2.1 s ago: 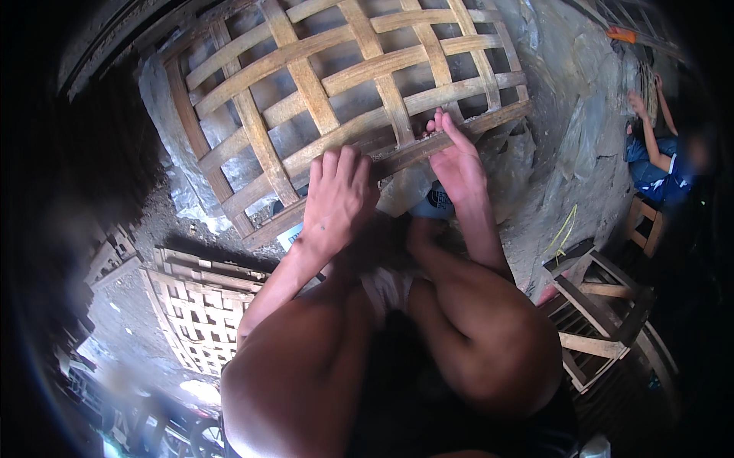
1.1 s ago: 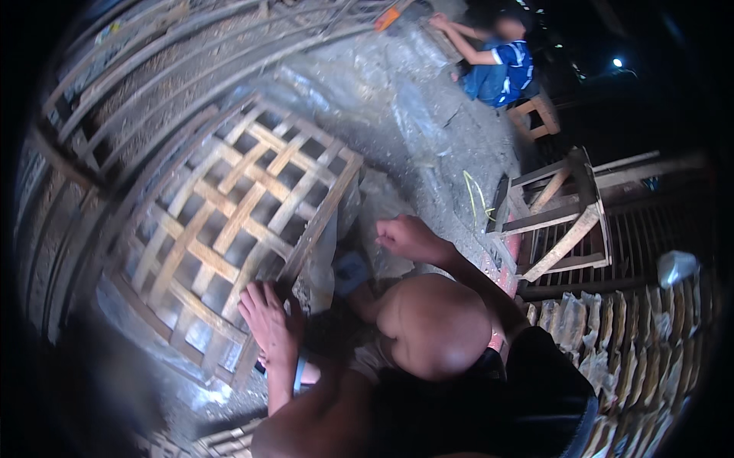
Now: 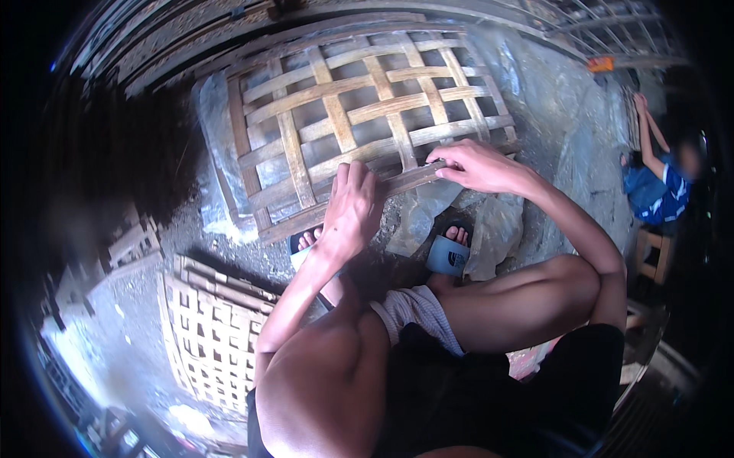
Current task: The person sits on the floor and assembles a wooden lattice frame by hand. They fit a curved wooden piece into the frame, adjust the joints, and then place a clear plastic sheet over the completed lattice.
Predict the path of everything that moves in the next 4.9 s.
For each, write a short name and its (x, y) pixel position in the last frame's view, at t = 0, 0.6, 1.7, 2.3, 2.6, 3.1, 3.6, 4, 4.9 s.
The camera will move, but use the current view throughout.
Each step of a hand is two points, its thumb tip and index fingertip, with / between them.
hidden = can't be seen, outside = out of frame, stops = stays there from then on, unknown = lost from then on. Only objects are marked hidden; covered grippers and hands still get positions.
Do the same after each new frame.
woven wooden lattice panel: (364, 117) (385, 104) (368, 112) (380, 117) (363, 119) (357, 120) (364, 121) stops
left hand: (376, 196)/(377, 180) (371, 199)/(374, 186) (361, 198)/(364, 186) (373, 202)/(378, 185) (364, 201)/(369, 184) (364, 208)/(363, 185) stops
right hand: (440, 173)/(431, 161) (440, 171)/(433, 165) (422, 168)/(421, 166) (438, 162)/(436, 165) (442, 164)/(439, 164) (442, 243)/(449, 233) (461, 170)/(447, 165) (441, 170)/(439, 166) (409, 224)/(410, 227)

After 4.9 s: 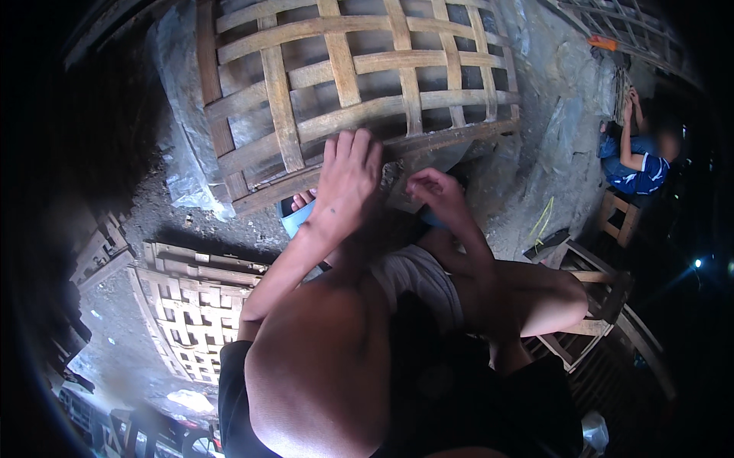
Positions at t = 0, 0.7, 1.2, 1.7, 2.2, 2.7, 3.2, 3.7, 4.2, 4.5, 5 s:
woven wooden lattice panel: (373, 69) (370, 67) (366, 65) (369, 71) (368, 69) (368, 69) (369, 71) (370, 69) (368, 72) (358, 77) (371, 73)
left hand: (371, 174)/(375, 142) (363, 169)/(369, 141) (358, 165)/(360, 140) (354, 168)/(361, 141) (360, 186)/(353, 193) (361, 170)/(369, 186) (333, 164)/(349, 176) (323, 171)/(340, 168) (308, 185)/(324, 182) (265, 193)/(258, 176) (253, 183)/(253, 177)
right hand: (411, 181)/(410, 183) (463, 128)/(463, 119) (455, 125)/(455, 120) (432, 174)/(436, 171) (417, 140)/(417, 128) (418, 132)/(421, 128) (369, 165)/(360, 147) (347, 154)/(344, 149) (339, 168)/(344, 163) (366, 203)/(374, 199) (364, 202)/(369, 198)

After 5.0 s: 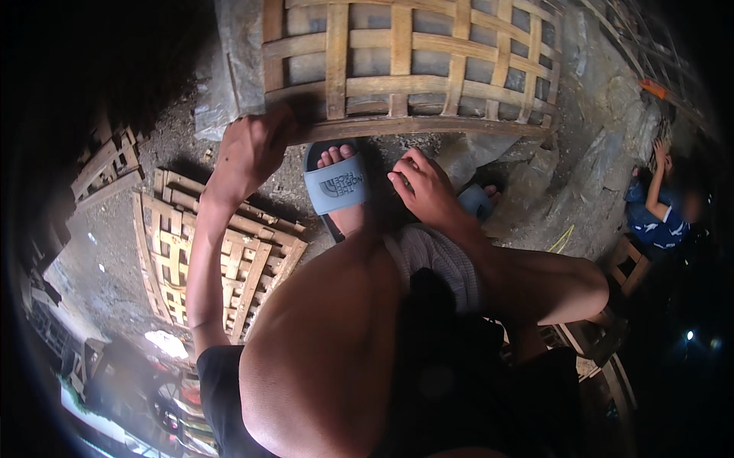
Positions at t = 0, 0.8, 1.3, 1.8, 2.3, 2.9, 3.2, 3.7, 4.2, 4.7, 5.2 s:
left hand: (284, 127)/(286, 121) (438, 156)/(437, 154) (430, 131)/(433, 144) (430, 130)/(425, 158) (432, 129)/(428, 154) (437, 131)/(435, 150) (436, 131)/(431, 154) (434, 132)/(428, 157) (438, 138)/(433, 153) stops
right hand: (391, 176)/(397, 174) (444, 118)/(456, 118) (458, 159)/(465, 162) (457, 109)/(463, 110) (462, 171)/(468, 174) (449, 151)/(452, 140) (468, 157)/(468, 145) (454, 119)/(446, 114) (454, 116)/(453, 112) (456, 160)/(467, 149) (455, 126)/(448, 116)

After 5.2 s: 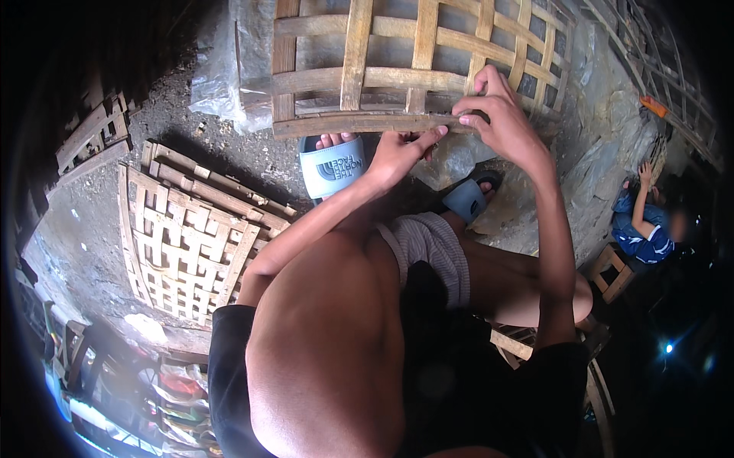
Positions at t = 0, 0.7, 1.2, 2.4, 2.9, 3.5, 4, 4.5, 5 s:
woven wooden lattice panel: (452, 44) (450, 42) (449, 44) (441, 45) (437, 46) (440, 45) stops
right hand: (465, 120)/(459, 109) (446, 109)/(447, 105) (468, 127)/(469, 132) (515, 134)/(520, 128) (524, 136)/(526, 130) (521, 140)/(515, 127) (525, 129)/(527, 126) (497, 162)/(509, 159) (502, 118)/(502, 117)

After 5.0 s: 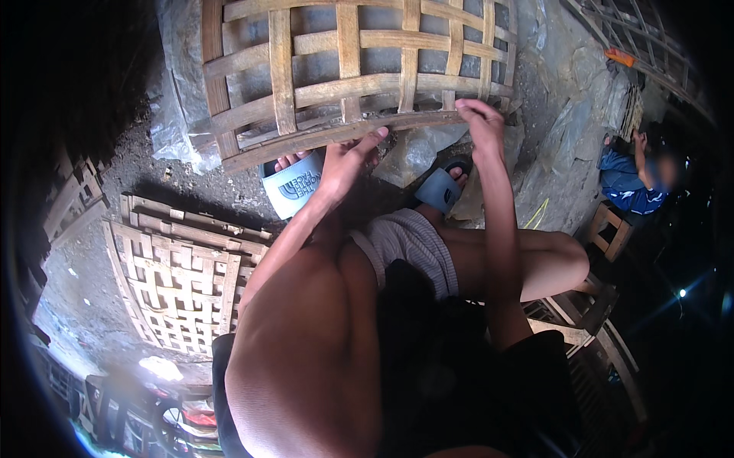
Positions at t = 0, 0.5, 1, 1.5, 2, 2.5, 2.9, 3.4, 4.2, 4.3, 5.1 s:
woven wooden lattice panel: (380, 46) (379, 45) (379, 45) (378, 45) (380, 45) (384, 47) (395, 39) (390, 45) (390, 43) (392, 45) (381, 47)
left hand: (383, 130)/(381, 145) (382, 129)/(381, 144) (382, 129)/(382, 144) (381, 129)/(381, 143) (381, 130)/(379, 142) (392, 139)/(390, 145) (396, 140)/(397, 138) (386, 151)/(391, 138) (387, 154)/(387, 144) stops
right hand: (456, 100)/(458, 100) (449, 92)/(455, 93) (449, 93)/(452, 93) (447, 94)/(453, 93) (465, 97)/(464, 98) (450, 124)/(461, 103) (414, 136)/(423, 100) (364, 167)/(363, 143) (337, 156)/(328, 134) (339, 150)/(332, 129) (324, 144)/(320, 131)

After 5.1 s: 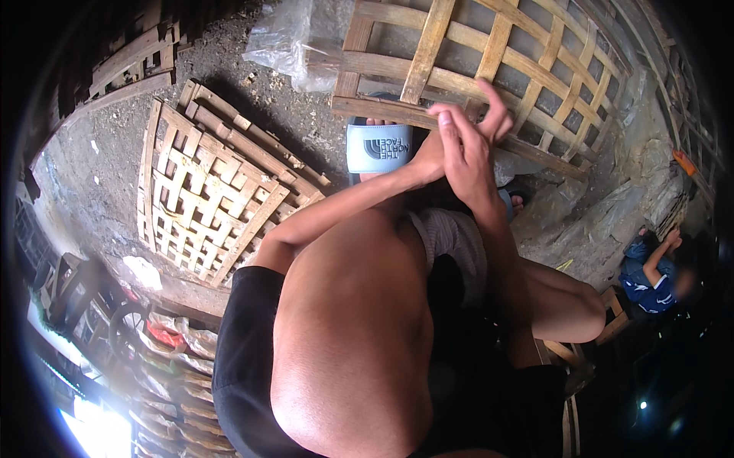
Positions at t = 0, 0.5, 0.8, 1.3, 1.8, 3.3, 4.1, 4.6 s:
woven wooden lattice panel: (516, 62) (517, 67) (511, 62) (511, 59) (514, 62) (509, 39) (544, 52) (494, 45)
left hand: (479, 153)/(474, 144) (480, 149)/(476, 143) (477, 148)/(471, 143) (472, 152)/(467, 150) (478, 148)/(472, 150) outside outside outside
right hand: (437, 120)/(436, 106) (367, 138)/(363, 99) (406, 112)/(404, 101) (406, 115)/(368, 95) (440, 106)/(424, 84) outside (624, 170)/(626, 176) (601, 112)/(610, 115)

